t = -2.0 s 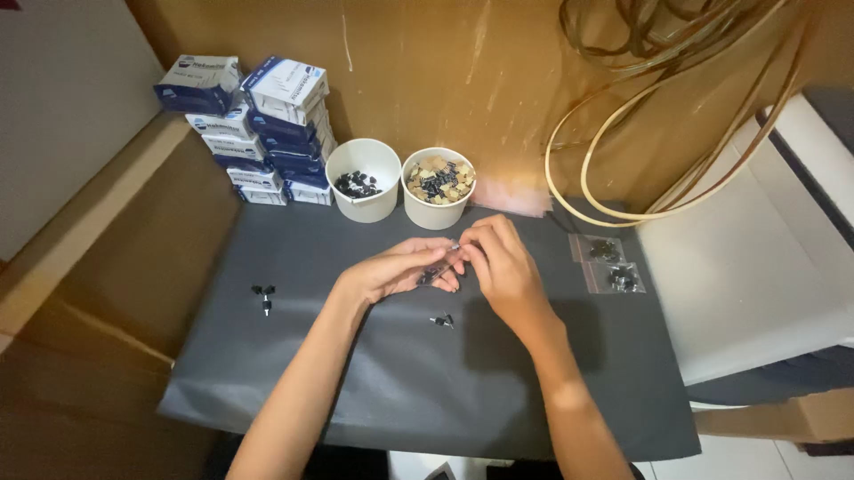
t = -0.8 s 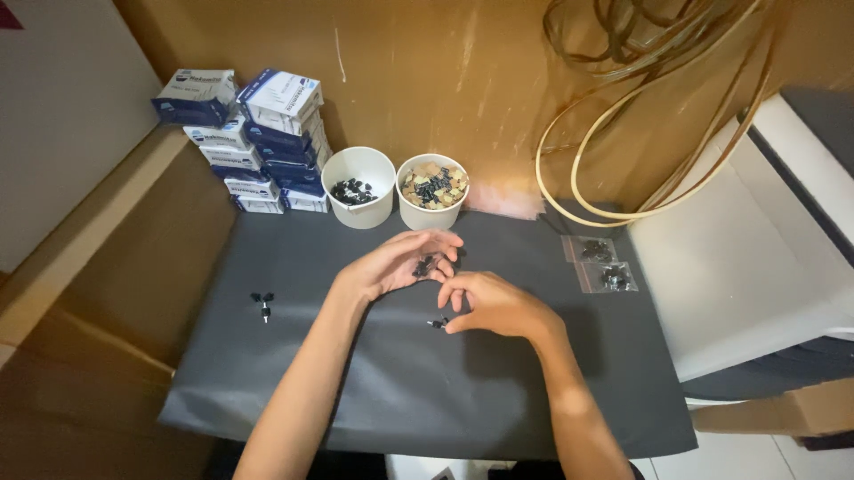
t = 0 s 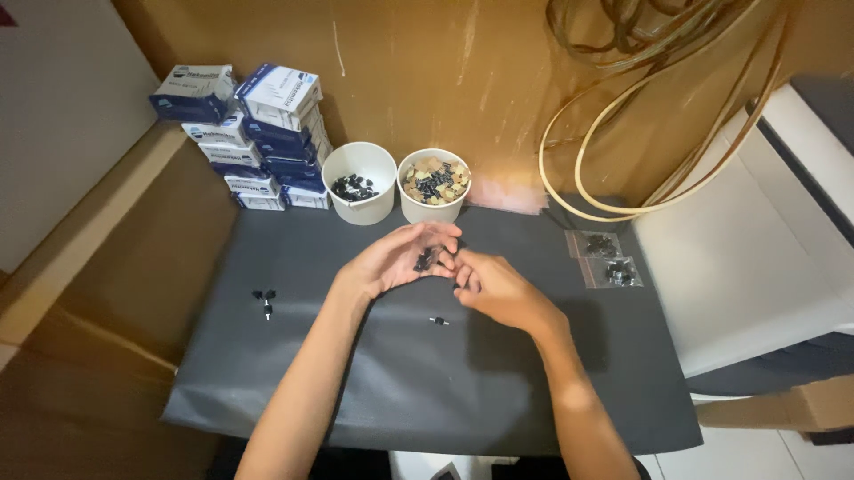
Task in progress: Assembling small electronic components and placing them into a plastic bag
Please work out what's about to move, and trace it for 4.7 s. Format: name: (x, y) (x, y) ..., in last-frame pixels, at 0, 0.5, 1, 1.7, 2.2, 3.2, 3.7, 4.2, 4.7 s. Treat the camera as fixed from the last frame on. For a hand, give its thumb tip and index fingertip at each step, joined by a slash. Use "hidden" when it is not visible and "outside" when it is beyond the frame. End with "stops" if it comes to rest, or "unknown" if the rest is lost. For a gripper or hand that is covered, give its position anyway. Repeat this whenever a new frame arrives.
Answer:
small clear zip bag of components: (427, 257) (430, 268) (433, 265) (426, 253) (427, 252) (434, 267) (443, 269) (437, 258) (441, 262)
small black component: (456, 284) (469, 233) hidden hidden hidden hidden hidden hidden hidden
small black component with metal pin: (438, 320) (438, 320) (438, 320) (438, 320) (429, 313) (468, 239) hidden hidden hidden
left hand: (420, 224)/(459, 232) (434, 245)/(465, 252) (435, 241)/(465, 252) (419, 227)/(457, 230) (419, 227)/(458, 230) (432, 248)/(466, 255) (442, 273)/(471, 256) (424, 259)/(461, 238) (433, 238)/(460, 214)
right hand: (461, 297)/(459, 283) (475, 238)/(473, 230) (468, 239)/(459, 234) (442, 324)/(438, 304) (437, 316)/(441, 309) (476, 231)/(473, 234) (456, 242)/(448, 247) (483, 240)/(487, 229) (443, 255)/(439, 248)

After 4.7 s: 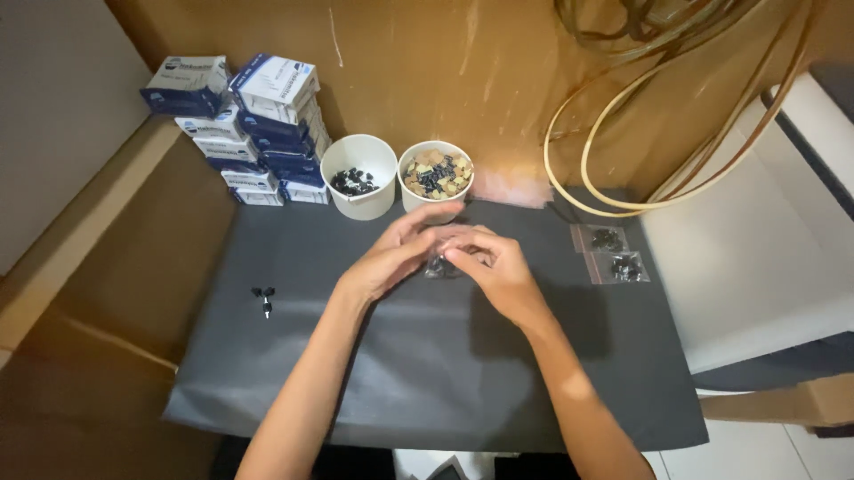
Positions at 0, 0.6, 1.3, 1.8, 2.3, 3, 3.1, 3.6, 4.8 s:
small clear zip bag of components: (442, 260) (454, 256) (453, 251) (456, 246) (455, 247) (451, 252) (449, 252) (440, 255) (563, 253)
left hand: (433, 237)/(461, 210) (453, 241)/(453, 234) (449, 230)/(452, 228) (447, 231)/(446, 232) (445, 234)/(442, 238) (447, 239)/(447, 237) (446, 237)/(446, 236) (448, 236)/(442, 244) (544, 273)/(549, 257)
right hand: (443, 253)/(439, 246) (459, 237)/(460, 229) (465, 230)/(464, 224) (467, 232)/(467, 228) (465, 232)/(464, 229) (456, 239)/(456, 233) (449, 241)/(447, 231) (439, 253)/(442, 245) (560, 260)/(574, 236)

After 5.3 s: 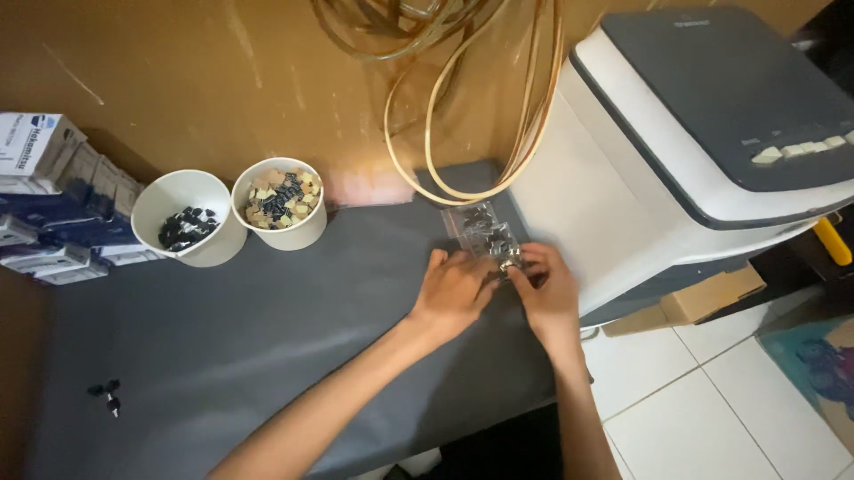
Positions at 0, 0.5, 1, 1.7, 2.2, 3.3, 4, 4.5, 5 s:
white paper cup of black components: (187, 217) (187, 217) (187, 217) (194, 216) (171, 261) (109, 296) (108, 292) stops
left hand: (494, 284)/(494, 274) (487, 285)/(482, 268) (201, 240)/(200, 245) (167, 241)/(174, 253) (111, 281)/(122, 296) (49, 351)/(34, 338) (48, 352)/(32, 341) (42, 347)/(23, 338) (39, 348)/(20, 339)
right hand: (510, 269)/(523, 249) (523, 264)/(530, 255) (322, 273)/(319, 279) (217, 227)/(224, 252) (201, 288)/(206, 312) (183, 304)/(185, 268) (173, 309)/(186, 263) (173, 314)/(183, 267) (174, 320)/(191, 277)

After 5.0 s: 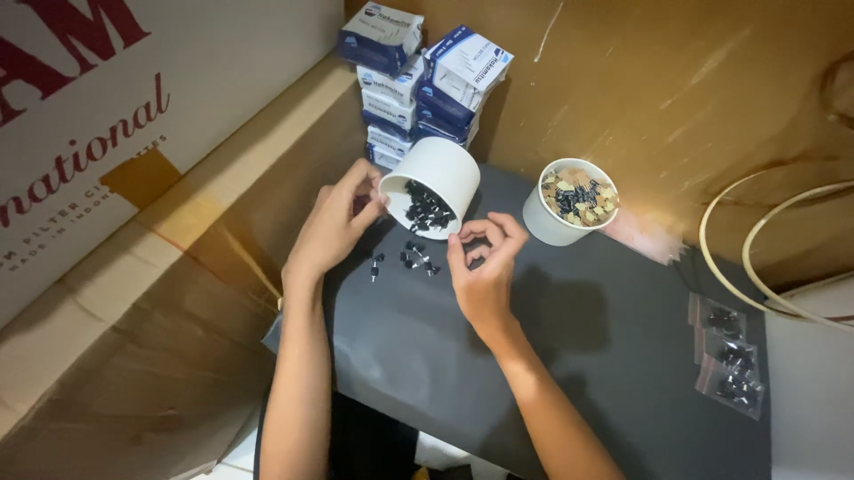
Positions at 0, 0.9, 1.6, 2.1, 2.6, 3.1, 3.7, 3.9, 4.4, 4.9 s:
white paper cup of black components: (430, 188) (421, 197) (485, 188) (503, 167) stops
small black component: hidden hidden hidden hidden hidden (436, 269) (532, 312) (546, 320) stops
small black component: hidden hidden hidden hidden hidden (424, 271) (520, 315) (538, 320) stops
left hand: (385, 204)/(382, 191) (375, 204)/(378, 179) (462, 222)/(469, 200) (479, 200)/(495, 170) (418, 275)/(414, 251) (421, 280)/(414, 276) (511, 322)/(505, 320) (529, 326)/(526, 326) (527, 329)/(523, 325) (509, 315)/(506, 306)
right hand: (452, 238)/(490, 216) (446, 239)/(439, 224) (498, 215)/(501, 210) (512, 213)/(526, 187) (439, 277)/(426, 253) (440, 276)/(437, 266) (532, 323)/(532, 316) (557, 325)/(553, 318) (560, 331)/(553, 321) (566, 313)/(562, 298)

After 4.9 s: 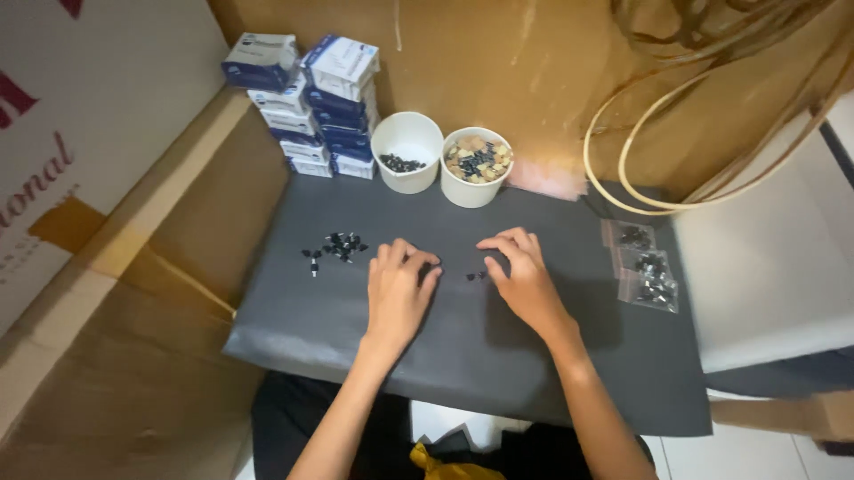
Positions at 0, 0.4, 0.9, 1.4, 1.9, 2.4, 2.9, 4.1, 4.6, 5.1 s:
small black component with metal pin: hidden hidden (363, 248) (416, 263) (478, 271) (478, 275) (478, 275) hidden hidden hidden
small black component with metal pin: hidden hidden (350, 249) (401, 263) (459, 275) (461, 276) (461, 275) hidden hidden hidden
small black component with metal pin: hidden hidden hidden hidden hidden hidden hidden (349, 250) (356, 253) (445, 262)
small black component with metal pin: hidden hidden hidden hidden hidden hidden hidden (337, 268) (334, 265) (427, 275)
left hand: (438, 274)/(433, 267) (362, 257)/(349, 241) (355, 258)/(351, 250) (407, 269)/(403, 263) (460, 291)/(461, 267) (451, 286)/(449, 280) (453, 286)/(451, 285) (351, 274)/(339, 262) (339, 269)/(336, 260) (430, 283)/(429, 273)
right hand: (489, 260)/(481, 248) (394, 255)/(385, 240) (372, 251)/(369, 245) (423, 264)/(425, 261) (486, 271)/(483, 267) (491, 279)/(487, 272) (486, 279)/(482, 276) (381, 261)/(370, 238) (358, 259)/(356, 250) (446, 275)/(446, 265)

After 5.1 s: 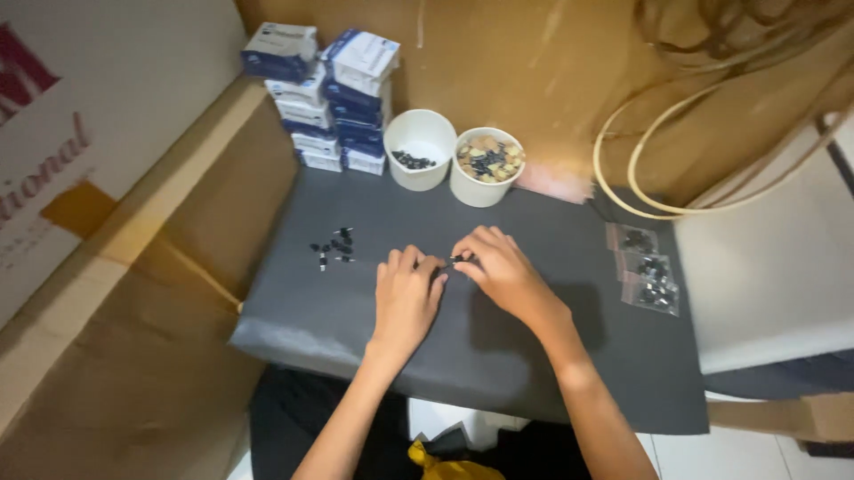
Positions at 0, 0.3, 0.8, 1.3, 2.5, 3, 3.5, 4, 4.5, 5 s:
small black component with metal pin: (458, 259) (484, 265) (486, 268) hidden hidden hidden hidden hidden hidden hidden
small black component with metal pin: (439, 271) (470, 269) (469, 272) hidden hidden hidden hidden hidden hidden hidden
small black component with metal pin: hidden hidden hidden hidden (417, 263) (491, 263) (490, 268) hidden hidden hidden
small black component with metal pin: hidden hidden (346, 259) hidden (403, 272) (459, 272) (477, 273) hidden hidden hidden
left hand: (442, 279)/(441, 269) (474, 279)/(470, 260) (474, 285)/(470, 269) (369, 272)/(365, 262) (407, 282)/(403, 275) (456, 283)/(462, 268) (467, 283)/(475, 269) (540, 222)/(539, 190) (542, 223)/(546, 184) (541, 242)/(540, 229)
right hand: (458, 271)/(459, 261) (483, 269)/(485, 264) (489, 259)/(484, 259) (394, 257)/(391, 251) (422, 266)/(419, 261) (496, 266)/(493, 255) (501, 265)/(494, 257) (565, 194)/(575, 171) (554, 187)/(546, 183) (555, 186)/(551, 183)

